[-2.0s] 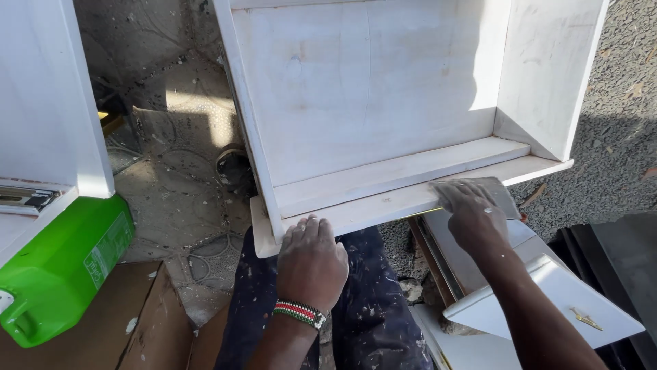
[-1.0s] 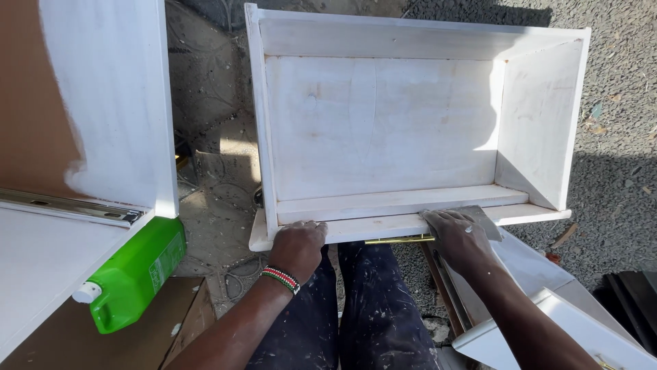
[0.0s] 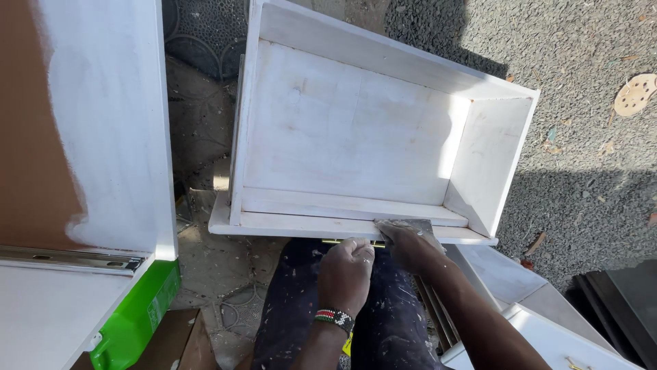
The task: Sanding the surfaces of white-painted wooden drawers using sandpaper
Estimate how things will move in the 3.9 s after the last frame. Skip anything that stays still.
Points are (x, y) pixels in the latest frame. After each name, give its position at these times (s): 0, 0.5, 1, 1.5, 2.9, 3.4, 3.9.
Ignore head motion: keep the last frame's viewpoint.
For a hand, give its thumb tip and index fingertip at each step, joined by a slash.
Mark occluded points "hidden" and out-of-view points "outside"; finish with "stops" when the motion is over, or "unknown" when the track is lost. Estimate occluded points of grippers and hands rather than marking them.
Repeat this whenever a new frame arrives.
white-painted wooden drawer: (364, 134) (355, 129) (342, 127) (336, 126) (335, 129) (334, 129) (321, 130)
folded gray sandpaper sheet: (409, 229) (407, 224) (397, 234) (421, 229) (307, 202) (333, 203) (419, 224)
left hand: (363, 246)/(362, 240) (369, 219)/(372, 229) (358, 222)/(376, 240) (307, 203)/(323, 220) (280, 205)/(312, 191) (287, 209)/(310, 198) (273, 214)/(304, 193)
right hand: (393, 238)/(378, 221) (402, 236)/(398, 222) (393, 247)/(389, 236) (422, 244)/(413, 231) (344, 213)/(341, 216) (333, 209)/(337, 224) (403, 226)/(406, 234)

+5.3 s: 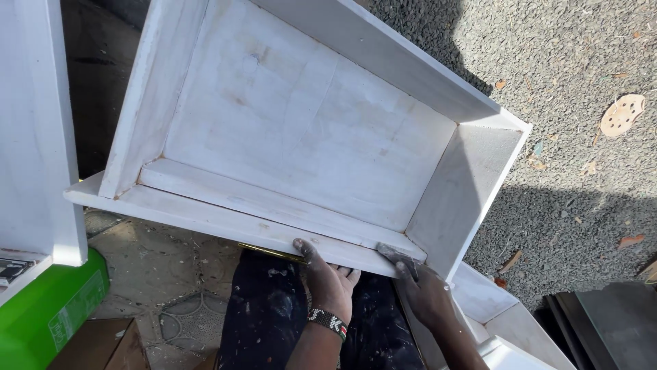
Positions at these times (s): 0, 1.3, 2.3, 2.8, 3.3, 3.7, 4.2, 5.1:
white-painted wooden drawer: (303, 139) (313, 150) (275, 150) (270, 152) (275, 154) (277, 148) (281, 141) (323, 135)
folded gray sandpaper sheet: (397, 257) (411, 267) (396, 255) (337, 254) (214, 227) (345, 256) (406, 256) (402, 252)
left hand: (293, 246)/(317, 247) (394, 292)/(364, 269) (185, 226)/(222, 245) (201, 225)/(227, 242) (182, 243)/(206, 242) (192, 229)/(208, 233) (199, 228)/(170, 223) (358, 261)/(349, 253)
right hand: (397, 266)/(392, 265) (422, 287)/(419, 280) (393, 264)/(389, 251) (338, 264)/(334, 249) (219, 248)/(221, 227) (336, 258)/(336, 251) (413, 267)/(406, 262) (401, 268)/(401, 257)

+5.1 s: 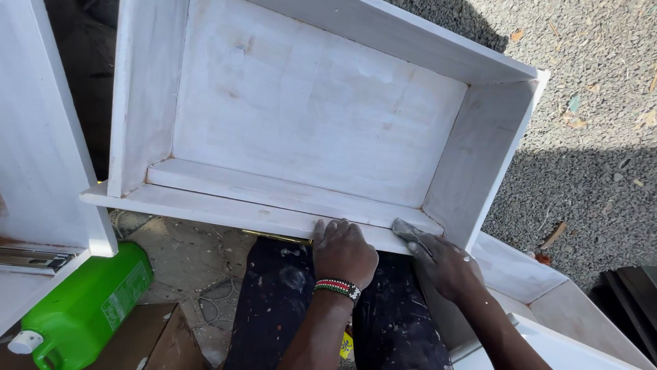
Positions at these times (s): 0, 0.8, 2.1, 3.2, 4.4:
white-painted wooden drawer: (318, 121) (295, 115) (338, 137) (332, 136) (313, 128)
folded gray sandpaper sheet: (411, 232) (454, 218) (396, 254) (402, 262) (427, 249)
left hand: (362, 243)/(355, 236) (395, 262)/(377, 241) (355, 253)/(348, 282) (349, 216)/(345, 223) (324, 196)/(321, 202)
right hand: (409, 248)/(411, 238) (452, 237)/(441, 230) (403, 267)/(399, 257) (409, 279)/(397, 250) (448, 274)/(426, 240)

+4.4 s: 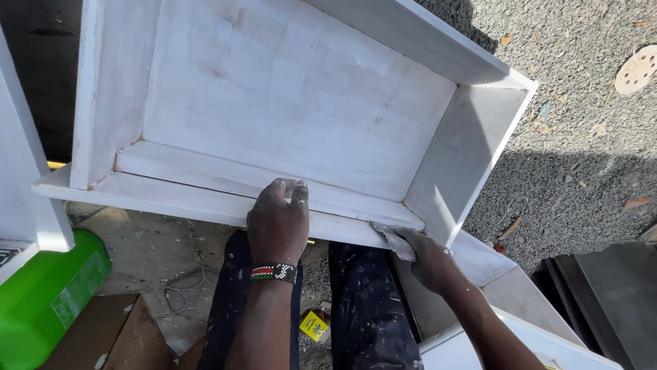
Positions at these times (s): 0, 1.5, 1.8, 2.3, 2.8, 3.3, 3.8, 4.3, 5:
white-painted wooden drawer: (293, 111) (289, 108) (280, 108) (262, 102) (258, 103) (256, 107) (265, 106) (274, 118) (291, 118)
folded gray sandpaper sheet: (396, 238) (291, 215) (266, 216) (319, 221) (141, 195) (133, 195) (242, 212) (306, 249) (405, 238)
left hand: (302, 187)/(297, 192) (142, 204)/(159, 208) (114, 220)/(164, 214) (134, 215)/(122, 201) (122, 208)/(118, 204) (132, 205)/(133, 201) (157, 199)/(141, 205) (286, 195)/(284, 184) (383, 252)/(352, 242)
right hand: (415, 263)/(396, 230) (299, 238)/(290, 202) (285, 235)/(264, 200) (314, 232)/(314, 202) (129, 196)/(134, 192) (112, 200)/(129, 171) (238, 218)/(239, 199) (298, 251)/(291, 233) (407, 242)/(406, 237)

